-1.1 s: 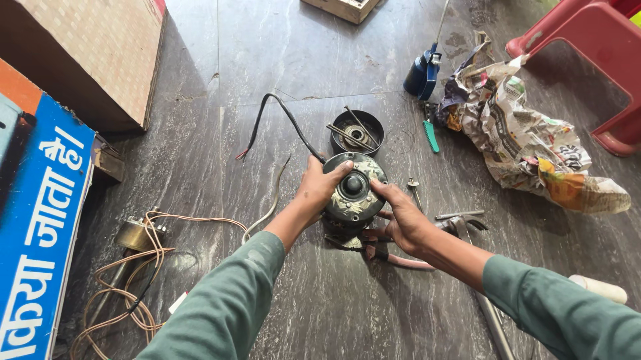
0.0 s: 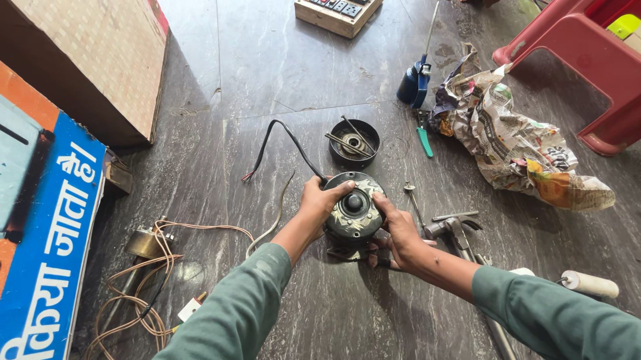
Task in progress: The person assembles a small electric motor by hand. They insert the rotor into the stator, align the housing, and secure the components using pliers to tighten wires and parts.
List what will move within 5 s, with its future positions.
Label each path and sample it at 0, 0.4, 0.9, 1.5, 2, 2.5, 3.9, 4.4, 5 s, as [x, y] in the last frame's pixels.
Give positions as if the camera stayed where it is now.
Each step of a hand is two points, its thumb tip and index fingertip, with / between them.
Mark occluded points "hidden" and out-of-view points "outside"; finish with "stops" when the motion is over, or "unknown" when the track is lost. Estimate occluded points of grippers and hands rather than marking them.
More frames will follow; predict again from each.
black electric motor with cable: [354, 207] [357, 209] [354, 210] [355, 214] [356, 213] [357, 215] [352, 205] [352, 207] [352, 180]
left hand: [352, 183]/[338, 181] [353, 186]/[339, 181] [337, 175]/[329, 192] [343, 176]/[330, 195] [343, 176]/[344, 194] [348, 171]/[346, 197] [298, 144]/[316, 160] [279, 143]/[298, 156] [277, 161]/[300, 176]
right hand: [378, 196]/[367, 212] [380, 199]/[377, 209] [370, 187]/[385, 213] [375, 191]/[371, 210] [374, 189]/[376, 201] [358, 177]/[349, 191] [319, 236]/[344, 174] [313, 219]/[321, 178] [315, 183]/[318, 157]

